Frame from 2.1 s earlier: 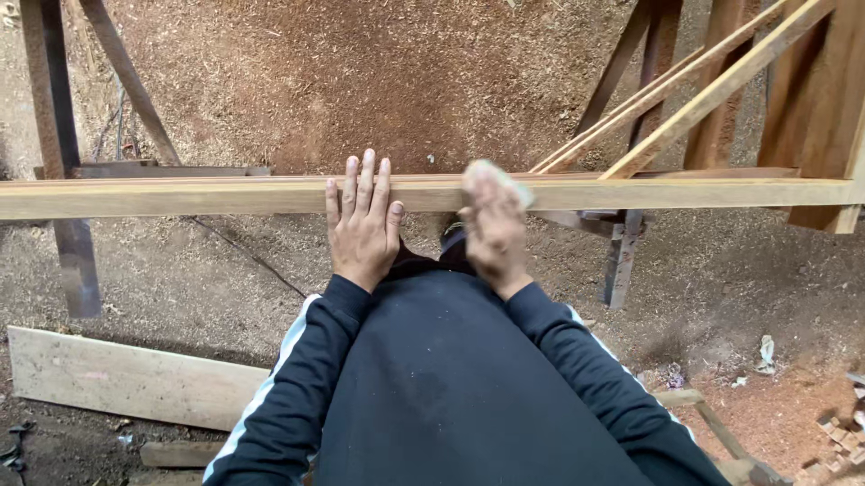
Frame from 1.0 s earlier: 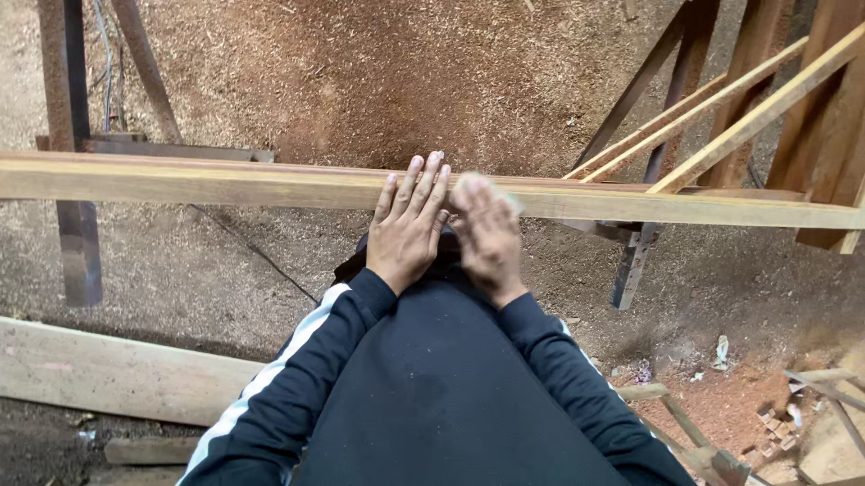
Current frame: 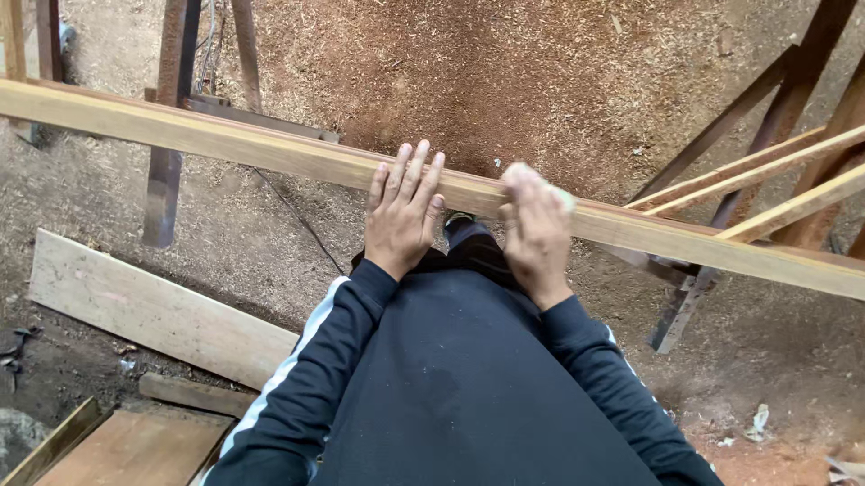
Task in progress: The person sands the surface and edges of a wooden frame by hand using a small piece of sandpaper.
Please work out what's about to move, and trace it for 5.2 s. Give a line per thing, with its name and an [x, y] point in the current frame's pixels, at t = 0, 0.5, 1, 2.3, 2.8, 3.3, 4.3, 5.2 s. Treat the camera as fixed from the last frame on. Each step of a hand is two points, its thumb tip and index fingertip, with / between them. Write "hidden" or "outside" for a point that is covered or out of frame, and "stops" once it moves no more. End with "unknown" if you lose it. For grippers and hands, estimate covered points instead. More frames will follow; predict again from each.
small green sandpaper piece: [539, 189] [453, 178] [412, 174] [423, 191] [394, 183] [344, 170] [301, 170] [288, 143]
left hand: [441, 196]/[439, 154] [378, 207]/[371, 153] [357, 200]/[361, 147] [357, 204]/[351, 143] [335, 210]/[326, 145] [290, 200]/[276, 132] [232, 185]/[219, 115] [205, 175]/[185, 103]
right hand: [503, 209]/[510, 176] [415, 188]/[421, 156] [391, 209]/[393, 175] [407, 224]/[384, 191] [381, 222]/[353, 188] [343, 206]/[309, 172] [302, 206]/[266, 171] [273, 175]/[258, 134]

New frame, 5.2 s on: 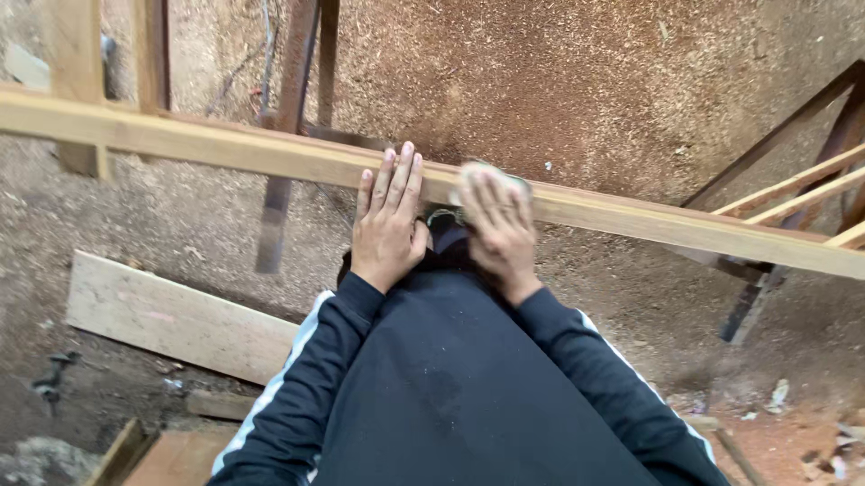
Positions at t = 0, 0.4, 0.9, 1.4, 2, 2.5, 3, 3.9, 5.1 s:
small green sandpaper piece: [493, 185] [413, 178] [375, 184] [437, 192] [499, 212] [554, 212] [587, 202] [685, 227] [666, 236]
left hand: [415, 220]/[415, 156] [352, 215]/[356, 154] [314, 198]/[323, 151] [313, 201]/[329, 155] [414, 245]/[409, 177] [517, 249]/[517, 190] [544, 242]/[559, 181] [625, 258]/[642, 197] [628, 254]/[659, 198]
right hand: [472, 214]/[466, 179] [377, 205]/[380, 170] [352, 211]/[351, 176] [411, 213]/[411, 179] [457, 228]/[473, 200] [523, 240]/[533, 207] [557, 230]/[568, 202] [650, 252]/[665, 222] [630, 253]/[645, 223]

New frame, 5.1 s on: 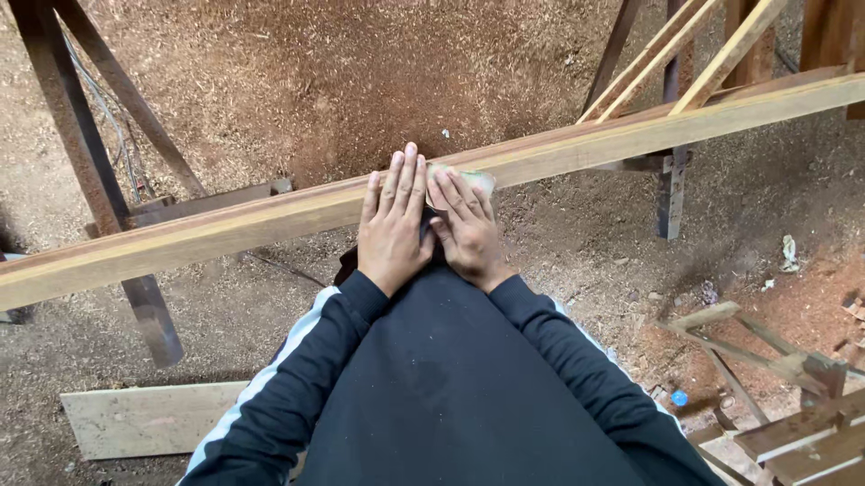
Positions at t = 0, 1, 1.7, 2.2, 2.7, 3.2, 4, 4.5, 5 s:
small green sandpaper piece: [461, 186] [515, 164] [584, 139] [565, 146] [544, 164] [551, 153] [566, 133] [528, 155] [499, 175]
left hand: [432, 221]/[418, 156] [477, 216]/[462, 149] [506, 204]/[497, 133] [505, 205]/[500, 133] [506, 200]/[506, 133] [505, 200]/[505, 134] [482, 207]/[470, 136] [475, 208]/[458, 137] [464, 203]/[448, 136]
right hand: [434, 219]/[434, 182] [496, 199]/[495, 166] [555, 169]/[561, 131] [541, 176]/[541, 143] [521, 198]/[516, 164] [529, 184]/[532, 151] [542, 163]/[544, 131] [509, 184]/[506, 155] [485, 211]/[474, 180]

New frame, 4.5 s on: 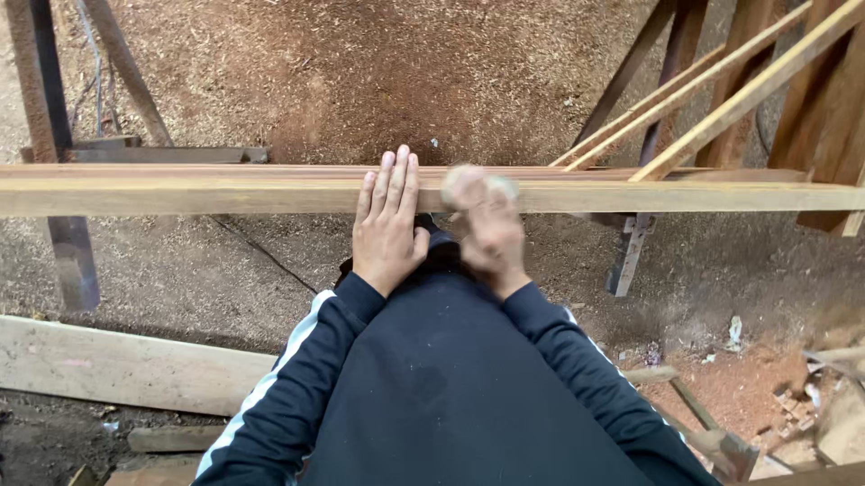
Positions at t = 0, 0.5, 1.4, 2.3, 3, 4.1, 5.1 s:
small green sandpaper piece: [480, 188] [445, 201] [461, 188] [381, 177] [379, 169] [412, 175] [377, 166]
left hand: [416, 228]/[409, 154] [407, 220]/[400, 151] [419, 226]/[405, 159] [367, 227]/[354, 163] [362, 222]/[357, 162] [362, 233]/[349, 161] [345, 222]/[329, 153]
right hand: [456, 212]/[459, 183] [426, 233]/[418, 200] [436, 191]/[438, 183] [378, 182]/[379, 176] [373, 174]/[378, 171] [395, 174]/[400, 173] [368, 171]/[370, 167]

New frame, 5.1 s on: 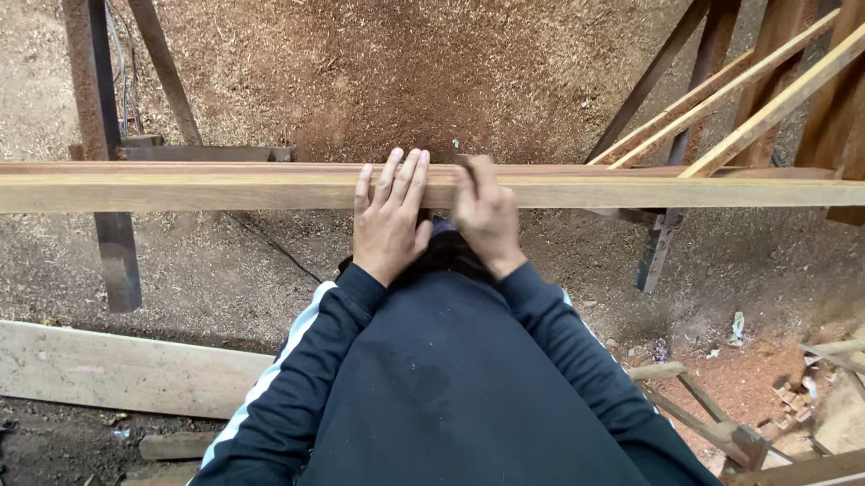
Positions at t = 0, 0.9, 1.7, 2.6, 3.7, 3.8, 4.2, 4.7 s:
small green sandpaper piece: [470, 166] [492, 164] [468, 183] [495, 173] [476, 187] [452, 186] [453, 179] [476, 188]
left hand: [426, 222]/[423, 154] [428, 221]/[425, 157] [420, 219]/[430, 160] [422, 222]/[418, 153] [406, 224]/[406, 158] stops
right hand: [462, 171]/[462, 167] [480, 164]/[481, 162] [452, 185]/[454, 175] [487, 173]/[485, 168] [456, 211]/[453, 195] [435, 215]/[426, 186] [433, 212]/[425, 189] [460, 212]/[449, 190]

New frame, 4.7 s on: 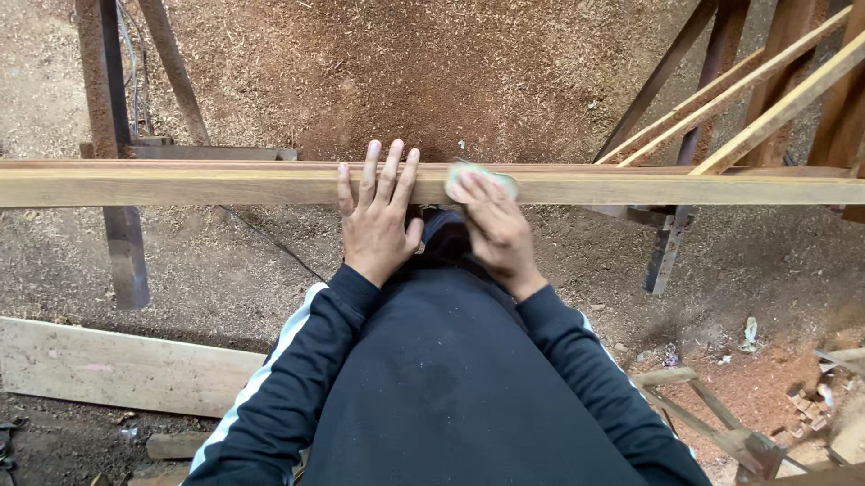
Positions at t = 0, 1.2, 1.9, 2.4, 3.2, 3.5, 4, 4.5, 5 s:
small green sandpaper piece: [481, 184] [505, 172] [517, 169] [487, 178] [514, 168] [528, 168] [543, 181] [603, 170] [576, 178]
left hand: [415, 220]/[414, 151] [421, 219]/[413, 148] [441, 222]/[444, 152] [443, 217]/[448, 153] [444, 223]/[448, 156] [452, 225]/[455, 155] [483, 229]/[480, 161] [520, 234]/[529, 171] [525, 224]/[539, 161]
right hand: [465, 208]/[453, 185] [485, 192]/[485, 165] [494, 189]/[495, 165] [466, 208]/[467, 179] [488, 188]/[490, 172] [503, 188]/[508, 163] [527, 213]/[521, 184] [581, 198]/[584, 170] [568, 212]/[563, 184]

